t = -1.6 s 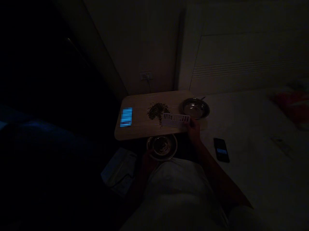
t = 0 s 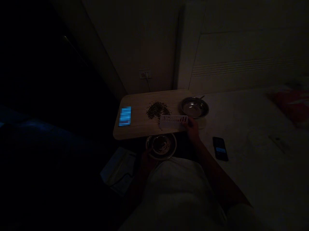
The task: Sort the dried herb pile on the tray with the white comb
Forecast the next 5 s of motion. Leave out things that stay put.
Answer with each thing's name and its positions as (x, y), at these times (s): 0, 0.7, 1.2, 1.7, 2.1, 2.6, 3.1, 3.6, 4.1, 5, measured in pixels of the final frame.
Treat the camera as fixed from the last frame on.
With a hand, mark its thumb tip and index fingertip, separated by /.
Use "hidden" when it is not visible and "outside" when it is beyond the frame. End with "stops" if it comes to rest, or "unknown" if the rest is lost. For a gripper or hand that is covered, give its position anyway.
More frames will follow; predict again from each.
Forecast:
white slotted comb: (174, 122) (176, 121) (166, 124) (169, 115) (171, 108) (170, 107) (170, 110) stops
right hand: (182, 122)/(183, 118) (185, 123)/(186, 119) (175, 123)/(175, 120) unknown

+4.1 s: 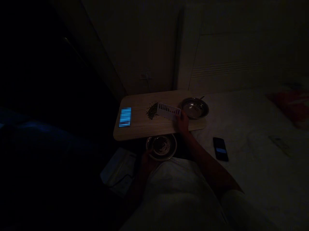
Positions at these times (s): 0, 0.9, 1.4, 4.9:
white slotted comb: (169, 112) (170, 113) (168, 113) (167, 124)
dried herb pile: (154, 111) (154, 111) (154, 111) (160, 110)
right hand: (176, 114)/(177, 111) (177, 116)/(178, 112) (176, 115)/(177, 111) (176, 122)/(177, 120)

